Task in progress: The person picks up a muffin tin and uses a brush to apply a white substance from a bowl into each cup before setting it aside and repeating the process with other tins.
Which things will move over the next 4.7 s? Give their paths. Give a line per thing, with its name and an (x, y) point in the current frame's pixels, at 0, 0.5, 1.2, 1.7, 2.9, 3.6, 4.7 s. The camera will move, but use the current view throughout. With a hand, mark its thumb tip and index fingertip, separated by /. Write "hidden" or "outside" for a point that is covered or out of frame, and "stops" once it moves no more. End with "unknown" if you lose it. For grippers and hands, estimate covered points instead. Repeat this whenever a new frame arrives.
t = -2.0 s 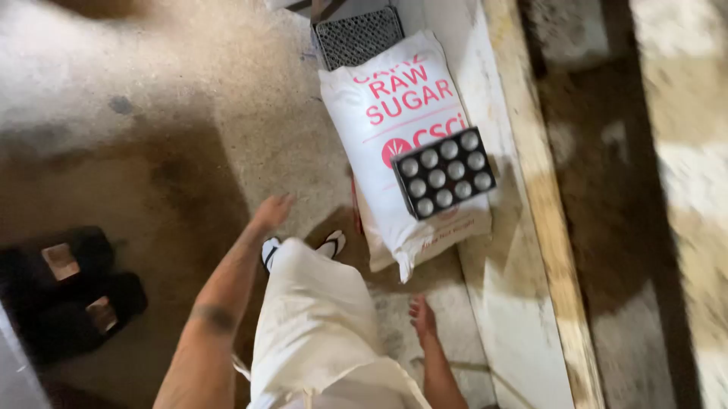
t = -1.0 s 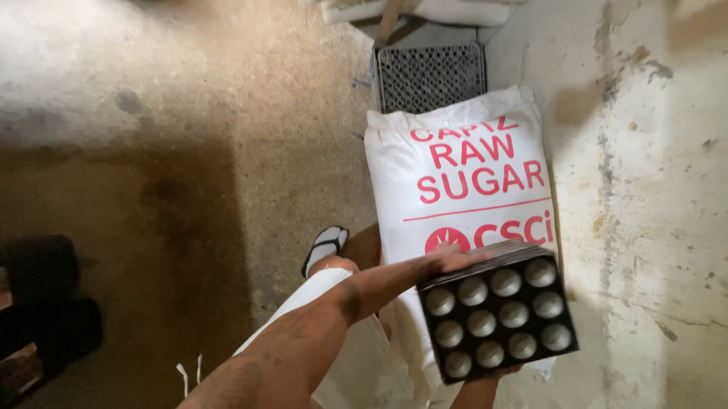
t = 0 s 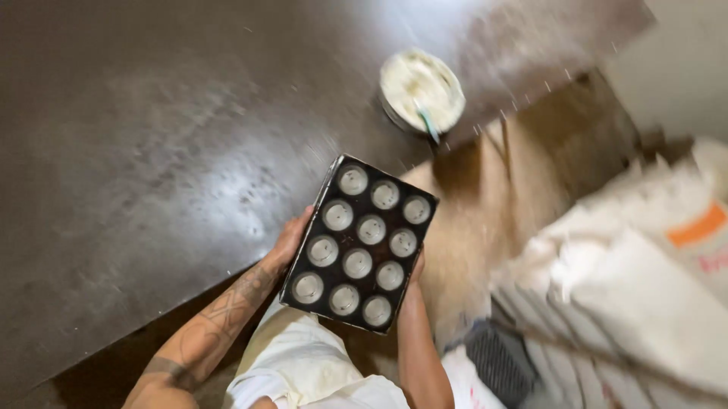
dark twelve-cup muffin tin: (362, 245) (312, 101) (262, 34) (262, 34) (242, 29) (265, 7) (256, 18)
stack of dark muffin tins: (359, 247) (314, 105) (249, 5) stops
green-handled brush: (428, 123) (428, 123) (428, 123) (428, 123) outside (311, 40) outside
left hand: (309, 209)/(326, 227) (254, 118)/(276, 114) (313, 47)/(304, 4) (297, 87)/(274, 52) (221, 75)/(199, 64) (233, 57)/(209, 47) (278, 105)/(219, 77)
right hand: (413, 234)/(393, 225) (355, 43)/(330, 54) (423, 42)/outside (445, 122)/(453, 114) outside (343, 71)/(340, 55) outside

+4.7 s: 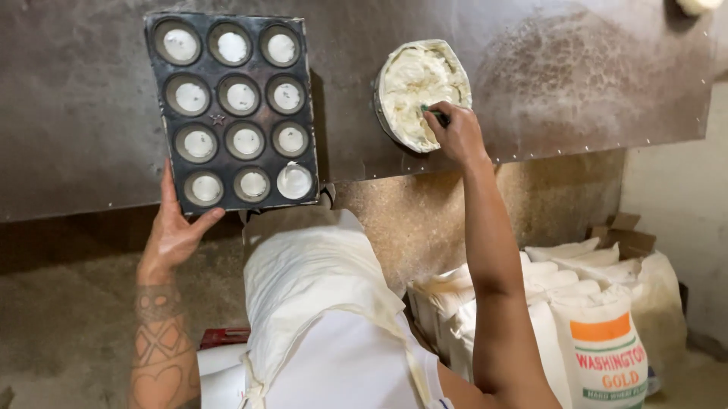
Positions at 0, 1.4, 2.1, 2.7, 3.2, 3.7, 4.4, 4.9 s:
dark twelve-cup muffin tin: (239, 116) (265, 115) (258, 109) (257, 97) (251, 113) (250, 114) (244, 109) (233, 112)
green-handled brush: (432, 112) (390, 175) (96, 245) outside (361, 167) (358, 153) (112, 130) (373, 109)
left hand: (224, 210)/(167, 156) (237, 206)/(190, 148) (236, 208)/(182, 150) (237, 202)/(174, 144) (240, 210)/(167, 146) (236, 211)/(170, 147) (231, 209)/(161, 148) (224, 210)/(153, 148)
right hand: (426, 112)/(432, 108) (477, 166)/(470, 162) (327, 220)/(307, 201) (207, 141)/(215, 155) (462, 153)/(458, 149) (434, 146)/(434, 134) (294, 90)/(295, 112) (452, 116)/(447, 118)

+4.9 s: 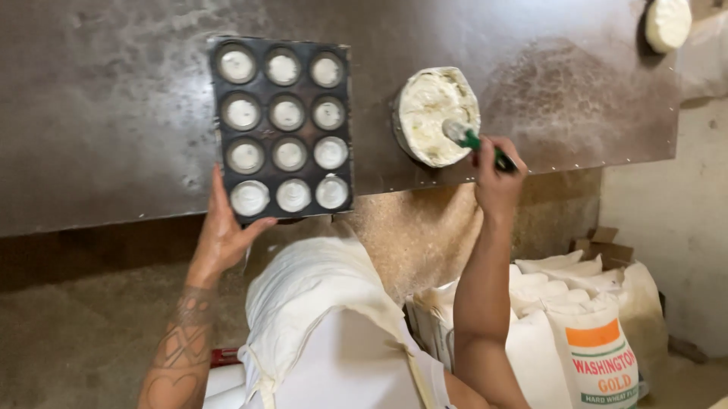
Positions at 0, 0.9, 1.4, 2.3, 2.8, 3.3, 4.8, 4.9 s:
dark twelve-cup muffin tin: (287, 131) (294, 129) (299, 129) (302, 132) (307, 128) (292, 134) (305, 134) (304, 133)
green-handled brush: (473, 142) (301, 168) (372, 163) (321, 191) (276, 138) (471, 145) (434, 131) (485, 139)
left hand: (275, 221)/(214, 162) (282, 221)/(219, 161) (285, 222)/(223, 161) (287, 226)/(226, 163) (291, 222)/(231, 161) (279, 225)/(219, 166) (286, 224)/(228, 160) (285, 223)/(228, 159)
right hand: (486, 143)/(479, 143) (306, 179)/(300, 169) (405, 170)/(380, 161) (357, 213)/(320, 199) (272, 114)/(278, 132) (487, 156)/(481, 150) (466, 143)/(450, 131) (502, 145)/(494, 140)

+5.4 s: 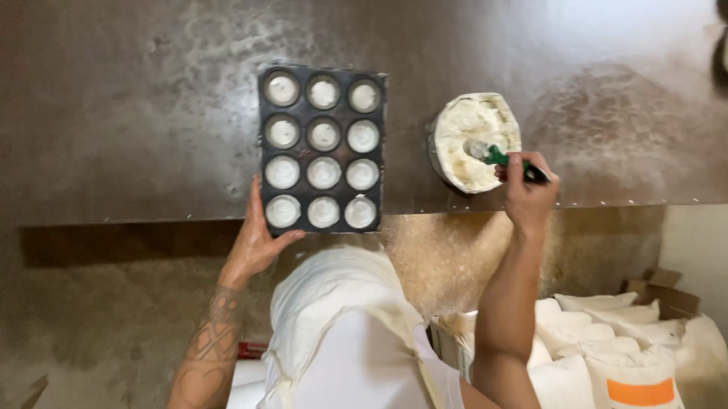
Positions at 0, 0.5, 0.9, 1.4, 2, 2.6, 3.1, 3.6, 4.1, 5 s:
dark twelve-cup muffin tin: (324, 151) (323, 150) (321, 151) (318, 154) (317, 156) (318, 152) (319, 157) (318, 153) (312, 155) (305, 150)
green-handled brush: (500, 159) (329, 147) (347, 130) (506, 168) (346, 175) (292, 117) (491, 175) (498, 171) (356, 110) (528, 158)
left hand: (305, 235)/(253, 175) (306, 236)/(253, 174) (302, 235)/(250, 174) (298, 235)/(250, 174) (299, 239)/(245, 179) (300, 237)/(250, 177) (295, 240)/(247, 179) (295, 235)/(248, 174) (294, 239)/(241, 176) (288, 235)/(236, 177)
right hand: (513, 154)/(506, 156) (344, 161)/(327, 149) (364, 116)/(354, 124) (517, 161)/(511, 165) (371, 194)/(351, 177) (290, 93)/(293, 111) (513, 190)/(503, 172) (510, 168)/(504, 166) (353, 121)/(354, 114) (540, 161)/(536, 160)

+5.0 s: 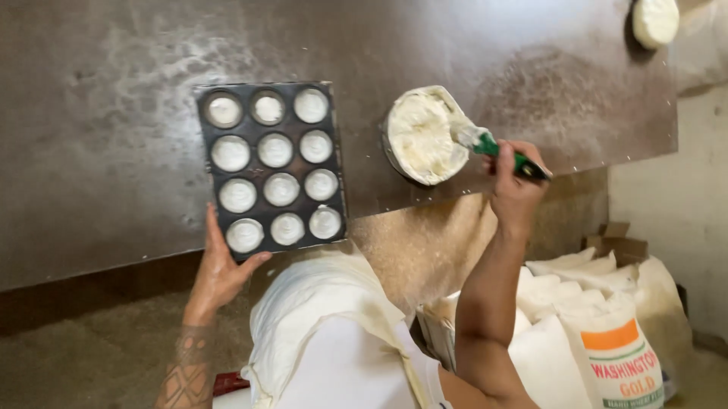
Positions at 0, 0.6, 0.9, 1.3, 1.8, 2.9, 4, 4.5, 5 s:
dark twelve-cup muffin tin: (275, 167) (279, 173) (276, 176) (277, 176) (278, 166) (278, 175) (272, 176) (273, 178) (291, 174)
green-handled brush: (491, 149) (366, 147) (276, 124) (313, 110) (486, 147) (239, 89) (277, 188) (350, 170) (379, 191)
left hand: (269, 255)/(206, 203) (274, 259)/(210, 206) (273, 260)/(212, 204) (276, 261)/(215, 205) (273, 253)/(211, 200) (280, 258)/(220, 203) (265, 253)/(210, 221) (257, 256)/(223, 238) (260, 240)/(250, 216)
right hand: (503, 151)/(498, 150) (385, 168)/(378, 151) (277, 136)/(275, 129) (341, 96)/(323, 103) (495, 143)/(489, 147) (227, 68)/(245, 85) (294, 195)/(285, 183) (383, 171)/(361, 166) (414, 199)/(390, 188)

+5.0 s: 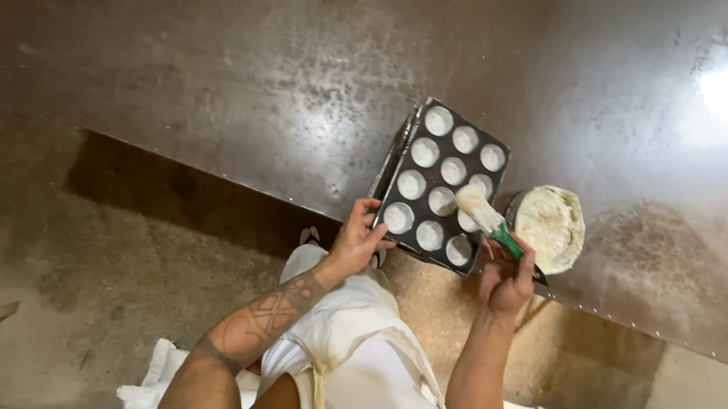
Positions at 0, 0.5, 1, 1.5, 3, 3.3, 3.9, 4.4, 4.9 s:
dark twelve-cup muffin tin: (447, 185) (285, 102) (242, 113) (263, 115) stops
green-handled brush: (502, 234) (522, 274) (520, 283) (583, 262) (593, 304) (577, 259) (496, 273) (450, 227) (603, 280)
left hand: (387, 225)/(382, 203) (212, 148)/(210, 133) (237, 175)/(205, 150) (396, 249)/(370, 185) (406, 245)/(387, 180) (400, 246)/(379, 181) (410, 243)/(390, 177) (403, 243)/(383, 178) (406, 245)/(387, 182)
right hand: (534, 255)/(513, 236) (552, 301)/(534, 277) (545, 301)/(530, 287) (590, 256)/(584, 259) (610, 328)/(594, 306) (586, 255)/(580, 258) (505, 300)/(494, 276) (462, 215)/(449, 223) (618, 281)/(607, 282)

